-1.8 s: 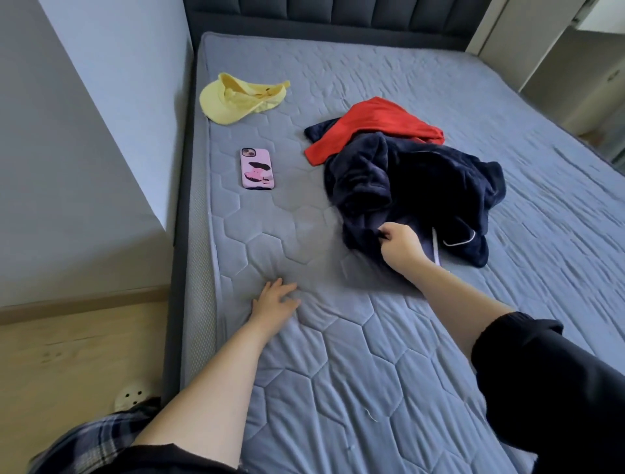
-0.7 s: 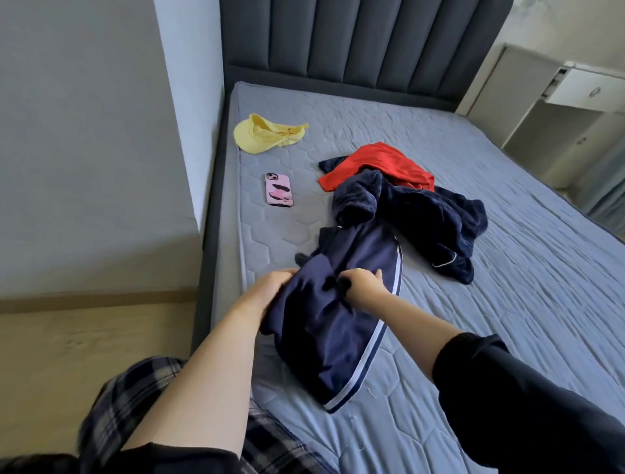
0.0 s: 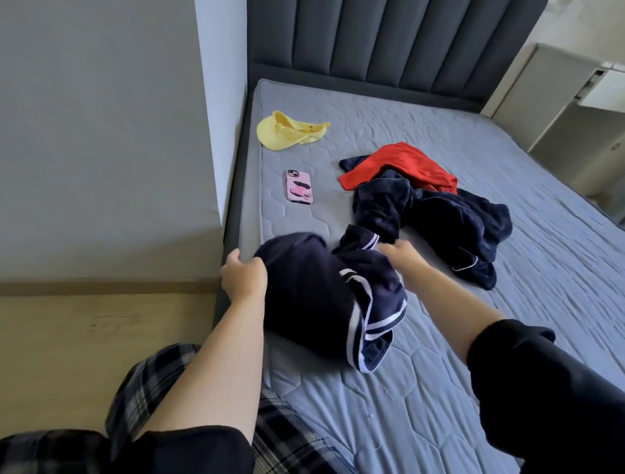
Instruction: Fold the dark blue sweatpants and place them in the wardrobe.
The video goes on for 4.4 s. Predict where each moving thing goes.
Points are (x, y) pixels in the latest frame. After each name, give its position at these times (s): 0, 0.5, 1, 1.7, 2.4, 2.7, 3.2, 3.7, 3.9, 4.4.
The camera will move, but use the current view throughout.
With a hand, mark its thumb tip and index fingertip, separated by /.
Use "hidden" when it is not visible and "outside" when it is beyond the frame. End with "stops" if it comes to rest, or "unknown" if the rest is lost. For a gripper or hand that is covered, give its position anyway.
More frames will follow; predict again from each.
dark blue sweatpants with white stripes: (327, 298) (330, 294) (321, 313) (320, 303) (240, 294) outside hidden outside outside outside
left hand: (249, 265)/(237, 250) (322, 278)/(307, 251) (303, 251)/(303, 250) (307, 253)/(306, 252) (199, 194)/(191, 176) unknown
right hand: (375, 245)/(382, 248) (372, 253)/(383, 248) (320, 302)/(306, 273) (334, 292)/(332, 288) (225, 211)/(218, 204) outside unknown

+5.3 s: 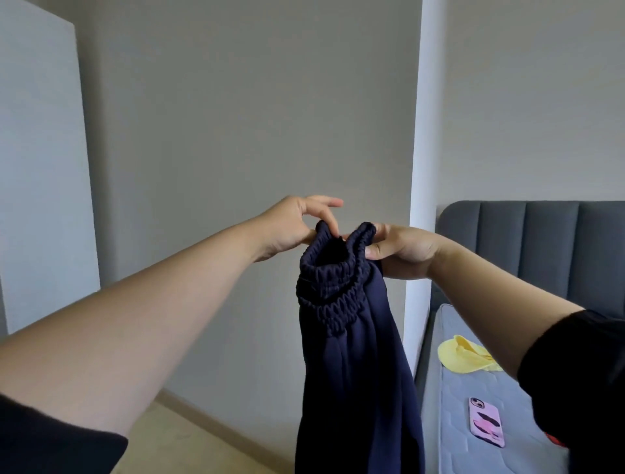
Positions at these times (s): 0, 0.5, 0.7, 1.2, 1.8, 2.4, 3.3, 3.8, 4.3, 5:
dark blue sweatpants with white stripes: (359, 362) (349, 361) (344, 370) (391, 353) outside outside outside outside outside outside
left hand: (335, 244)/(340, 240) (332, 271)/(327, 255) (328, 269)/(326, 261) (392, 205)/(388, 210) outside (563, 304)/(541, 308) (373, 436)/(365, 419) outside outside outside
right hand: (356, 262)/(328, 257) (338, 248)/(349, 236) (341, 233)/(347, 228) (414, 229)/(406, 255) unknown

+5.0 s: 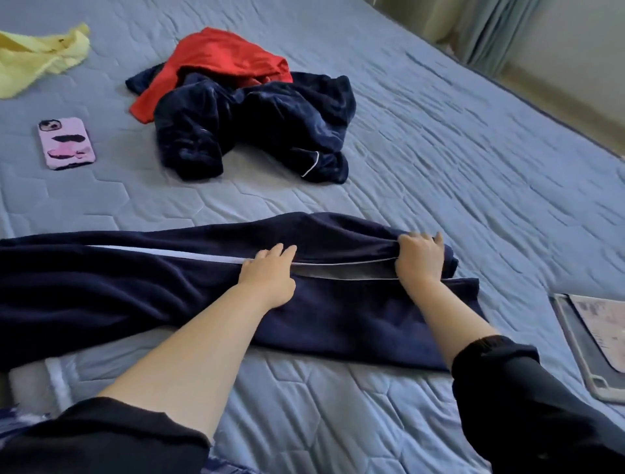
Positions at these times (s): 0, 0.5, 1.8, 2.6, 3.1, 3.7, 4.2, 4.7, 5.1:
dark blue sweatpants with white stripes: (210, 288) (228, 284) (238, 288) (217, 278) (226, 275) (230, 284) (226, 274) (221, 266) (206, 271)
left hand: (285, 274)/(292, 241) (298, 281)/(307, 256) (325, 276)/(329, 247) (310, 257)/(305, 229) (305, 270)/(327, 260) (332, 295)/(336, 284) (316, 243)/(320, 235) (322, 266)/(327, 236) (291, 237)/(289, 214)
right hand: (409, 252)/(404, 246) (385, 293)/(396, 268) (389, 276)/(390, 255) (371, 221)/(377, 233) (401, 234)/(398, 237) (409, 244)/(407, 256) (426, 236)/(420, 228) (393, 237)/(426, 244) (401, 252)/(428, 239)

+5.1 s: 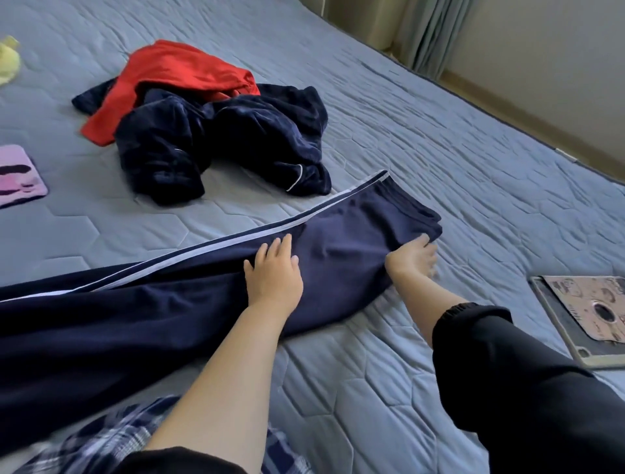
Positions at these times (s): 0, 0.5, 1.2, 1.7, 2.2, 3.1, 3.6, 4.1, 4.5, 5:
dark blue sweatpants with white stripes: (200, 303) (177, 314) (187, 306) (223, 297) (228, 291) (232, 293) (189, 305) (189, 305) (155, 314) (193, 291)
left hand: (291, 256)/(285, 231) (260, 279)/(265, 264) (288, 260)/(281, 230) (337, 272)/(328, 247) (331, 251)/(321, 225) (344, 266)/(331, 237) (296, 246)/(296, 252) (293, 256)/(300, 262) (233, 269)/(250, 261) (47, 301)/(63, 289)
right hand: (397, 257)/(420, 240) (308, 235)/(298, 237) (325, 220)/(336, 198) (385, 227)/(396, 221) (404, 196)/(410, 198) (410, 235)/(430, 229) (388, 264)/(403, 252) (337, 307)/(331, 303) (306, 273)/(300, 278) (126, 284)/(121, 276)

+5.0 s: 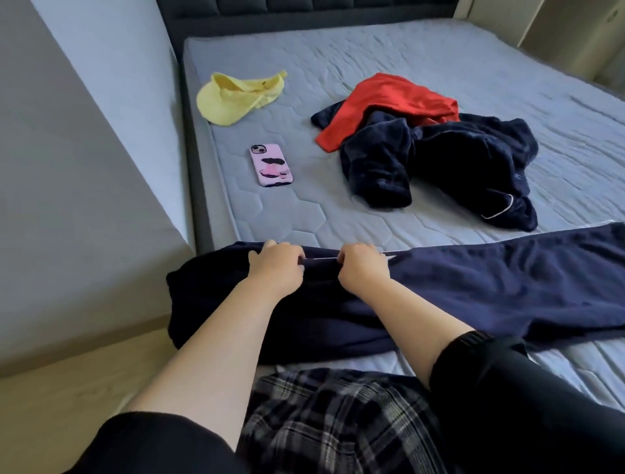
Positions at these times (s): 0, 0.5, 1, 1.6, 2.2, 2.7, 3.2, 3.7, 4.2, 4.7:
dark blue sweatpants with white stripes: (400, 288) (396, 282) (375, 295) (380, 292) (387, 273) (394, 196) (375, 259) (364, 270) (374, 279) (406, 284)
left hand: (298, 261)/(304, 255) (275, 229)/(272, 219) (348, 297)/(346, 265) (318, 276)/(316, 229) (249, 242)/(258, 236) (247, 233)/(284, 205) (370, 318)/(385, 291) (500, 336)/(508, 319) (506, 353)/(514, 344) (514, 354)/(528, 348)
right hand: (348, 265)/(340, 257) (343, 235)/(353, 223) (387, 258)/(393, 247) (380, 270)/(370, 249) (461, 236)/(454, 230) (523, 222)/(517, 209) (500, 314)/(485, 295) (557, 324)/(570, 325) (601, 310)/(611, 332) outside

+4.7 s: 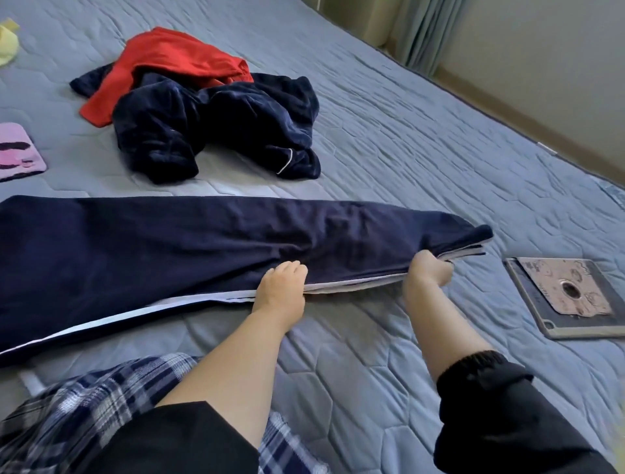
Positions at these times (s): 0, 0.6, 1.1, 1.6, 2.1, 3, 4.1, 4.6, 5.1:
dark blue sweatpants with white stripes: (195, 254) (214, 255) (216, 258) (214, 254) (210, 256) (194, 258) (155, 262) (164, 263) (192, 256)
left hand: (293, 286)/(302, 278) (315, 291)/(316, 285) (312, 299)/(307, 296) (310, 299)/(317, 275) (315, 304)/(319, 278) (293, 240)/(304, 252) (262, 235)/(286, 236) (254, 224)/(301, 237) (304, 250)/(316, 254)
right hand: (425, 253)/(431, 253) (442, 302)/(476, 284) (412, 308)/(401, 298) (445, 272)/(465, 279) (397, 295)/(392, 287) (353, 253)/(340, 252) (298, 248)/(308, 260) (293, 287)/(300, 271) (374, 257)/(376, 258)

